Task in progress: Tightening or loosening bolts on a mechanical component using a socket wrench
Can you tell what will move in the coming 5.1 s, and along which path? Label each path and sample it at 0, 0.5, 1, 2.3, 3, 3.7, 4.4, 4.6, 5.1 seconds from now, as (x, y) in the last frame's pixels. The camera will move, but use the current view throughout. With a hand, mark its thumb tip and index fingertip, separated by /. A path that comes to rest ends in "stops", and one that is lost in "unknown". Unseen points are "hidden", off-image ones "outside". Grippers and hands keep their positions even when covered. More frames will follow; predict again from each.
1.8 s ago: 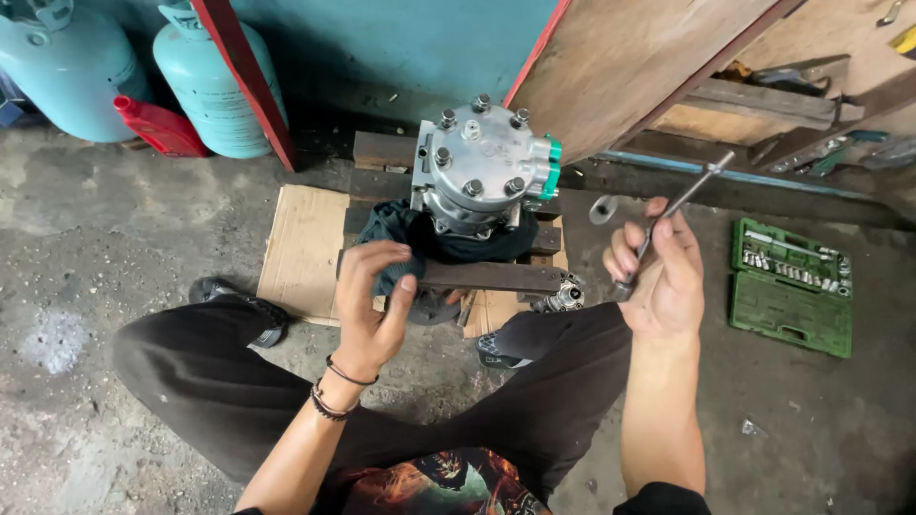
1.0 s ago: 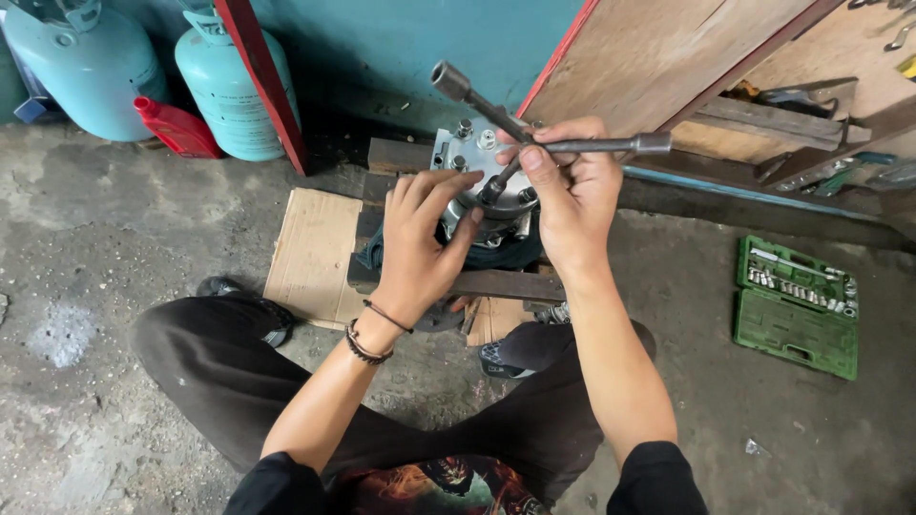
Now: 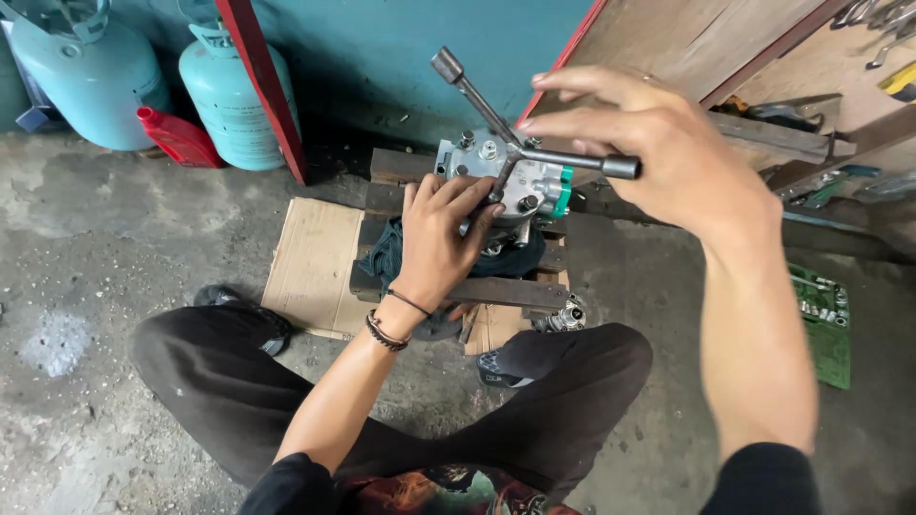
right hand: (631, 170)/(530, 127) (576, 168)/(521, 148) (525, 146)/(537, 144) (568, 133)/(505, 107) (527, 129)/(542, 120) (533, 161)/(549, 163) (543, 161)/(560, 159) (537, 155)/(561, 154) (533, 156)/(525, 138)

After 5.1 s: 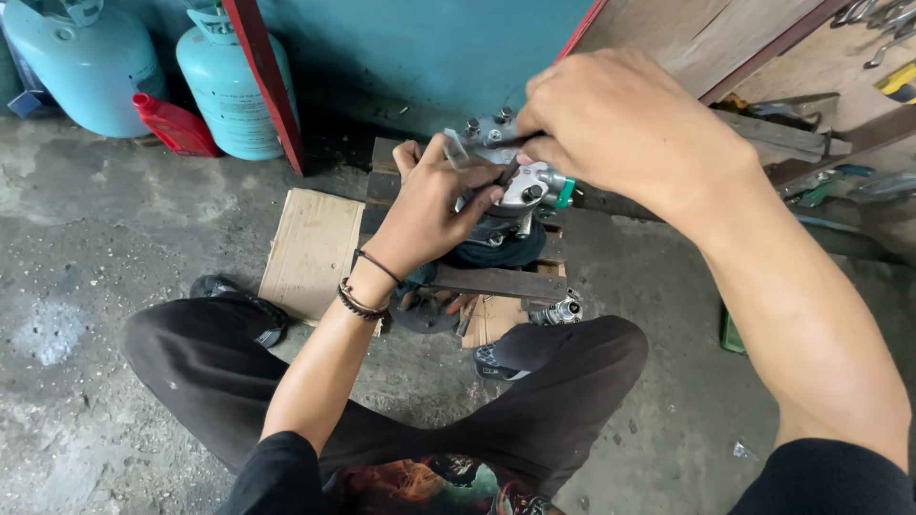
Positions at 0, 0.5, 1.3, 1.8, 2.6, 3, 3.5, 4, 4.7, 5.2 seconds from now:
right hand: (538, 144)/(530, 126) (571, 123)/(541, 81) (540, 130)/(516, 113) (537, 148)/(538, 136) (541, 155)/(542, 128) (509, 118)/(557, 141) (518, 142)/(560, 129) (563, 138)/(515, 103) (524, 121)/(545, 111) (522, 130)/(555, 126)

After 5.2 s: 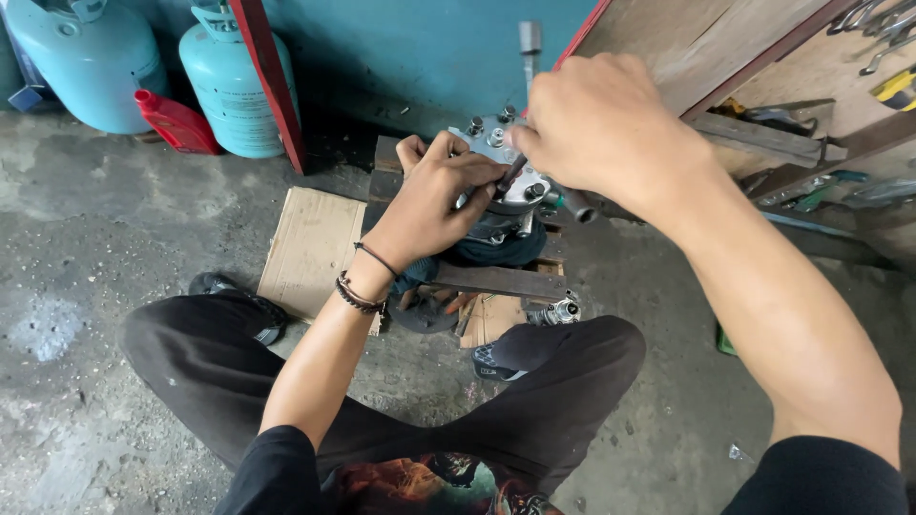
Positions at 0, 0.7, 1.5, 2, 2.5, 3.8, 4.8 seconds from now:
left hand: (485, 192)/(501, 178) (509, 190)/(506, 184) (508, 189)/(508, 179) (507, 189)/(507, 185) (501, 184)/(505, 187) (507, 192)/(504, 186) (505, 193)/(504, 186)
right hand: (525, 128)/(557, 124) (557, 148)/(532, 133) (556, 144)/(528, 117) (517, 133)/(577, 151) (544, 147)/(556, 132) (511, 148)/(561, 184) (518, 138)/(557, 151)

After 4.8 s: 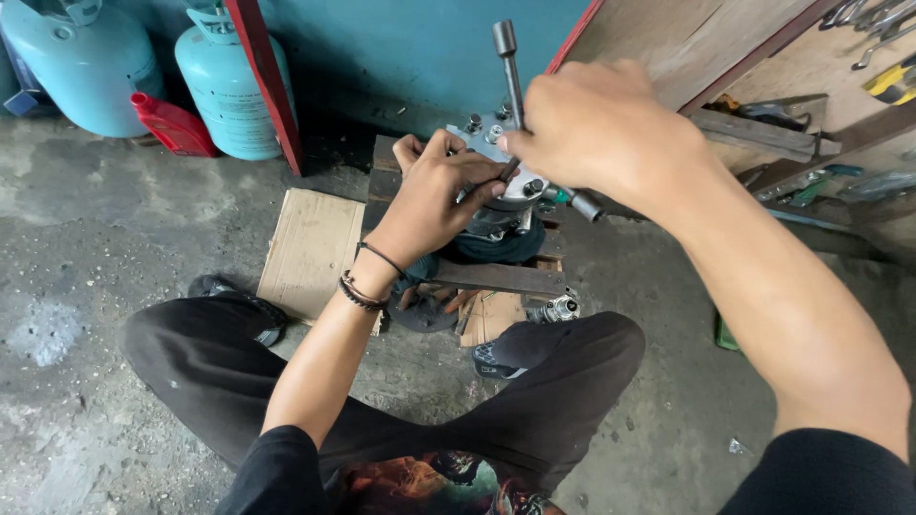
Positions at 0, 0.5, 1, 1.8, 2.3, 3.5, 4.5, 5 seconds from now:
right hand: (518, 133)/(557, 146) (535, 128)/(538, 133) (516, 161)/(552, 180) (535, 153)/(558, 136) (517, 131)/(565, 157) (523, 122)/(552, 142) (523, 137)/(563, 164) (542, 130)/(511, 128)

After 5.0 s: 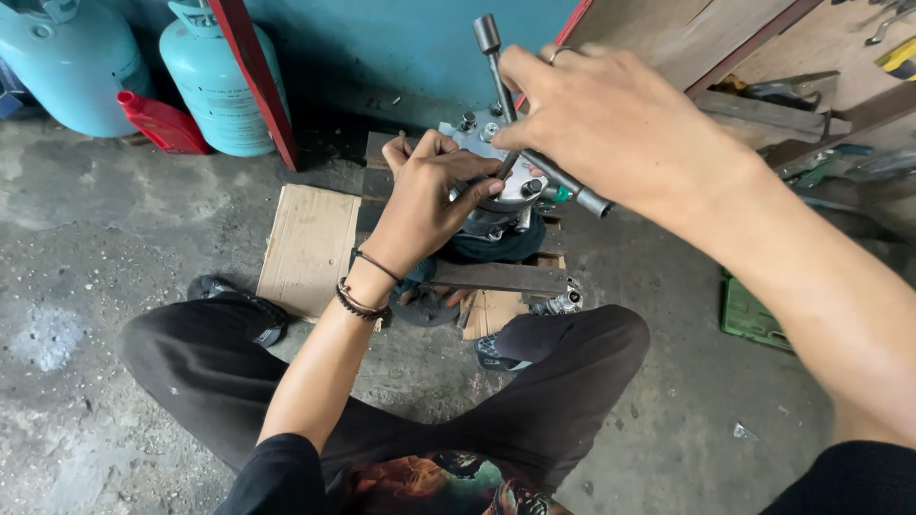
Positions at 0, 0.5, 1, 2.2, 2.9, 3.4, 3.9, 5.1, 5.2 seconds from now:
left hand: (504, 188)/(500, 174) (508, 190)/(502, 181) (509, 188)/(506, 178) (502, 192)/(502, 183) (495, 193)/(501, 179) (488, 218)/(478, 97) (511, 222)/(477, 97) stops
right hand: (536, 128)/(503, 127) (513, 138)/(549, 141) (589, 87)/(517, 58) (547, 126)/(505, 102) (530, 153)/(520, 134) (521, 157)/(523, 143) (514, 162)/(531, 136) (509, 155)/(551, 147) (508, 156)/(550, 148)

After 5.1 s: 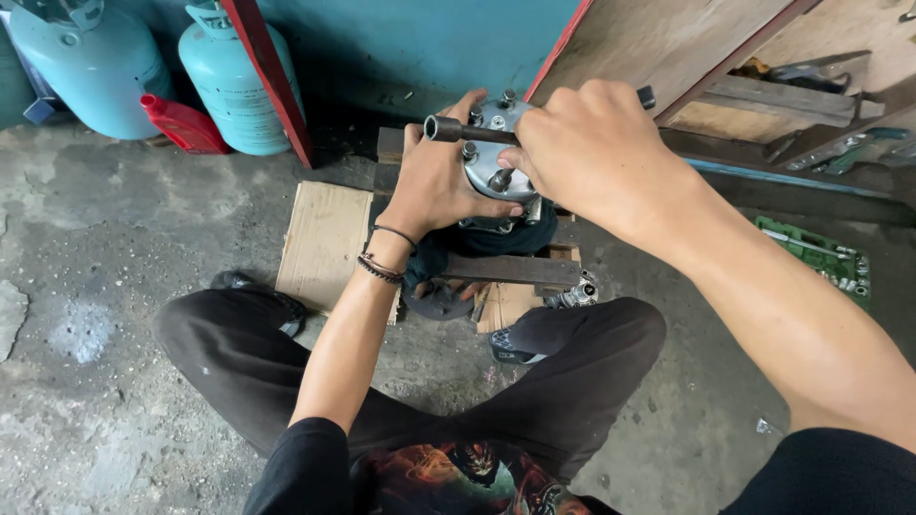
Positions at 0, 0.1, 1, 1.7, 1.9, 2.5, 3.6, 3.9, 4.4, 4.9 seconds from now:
Y-shaped metal socket wrench: (521, 139) (519, 139) (549, 46) (540, 26) (538, 22) (540, 24) (536, 24) (542, 30) (537, 19) (535, 20)
left hand: (513, 217)/(482, 92) (513, 217)/(481, 93) (513, 215)/(479, 87) (510, 107)/(497, 40) (522, 80)/(525, 59) (513, 79)/(513, 68) (511, 69)/(521, 54) (527, 73)/(530, 61) (517, 69)/(522, 62) (528, 63)/(528, 49)
right hand: (514, 147)/(557, 138) (513, 147)/(556, 138) (574, 35)/(563, 29) (524, 26)/(585, 62) (523, 35)/(557, 61) (553, 35)/(540, 30) (537, 19)/(556, 29) (538, 18)/(561, 28) (548, 29)/(561, 24) outside

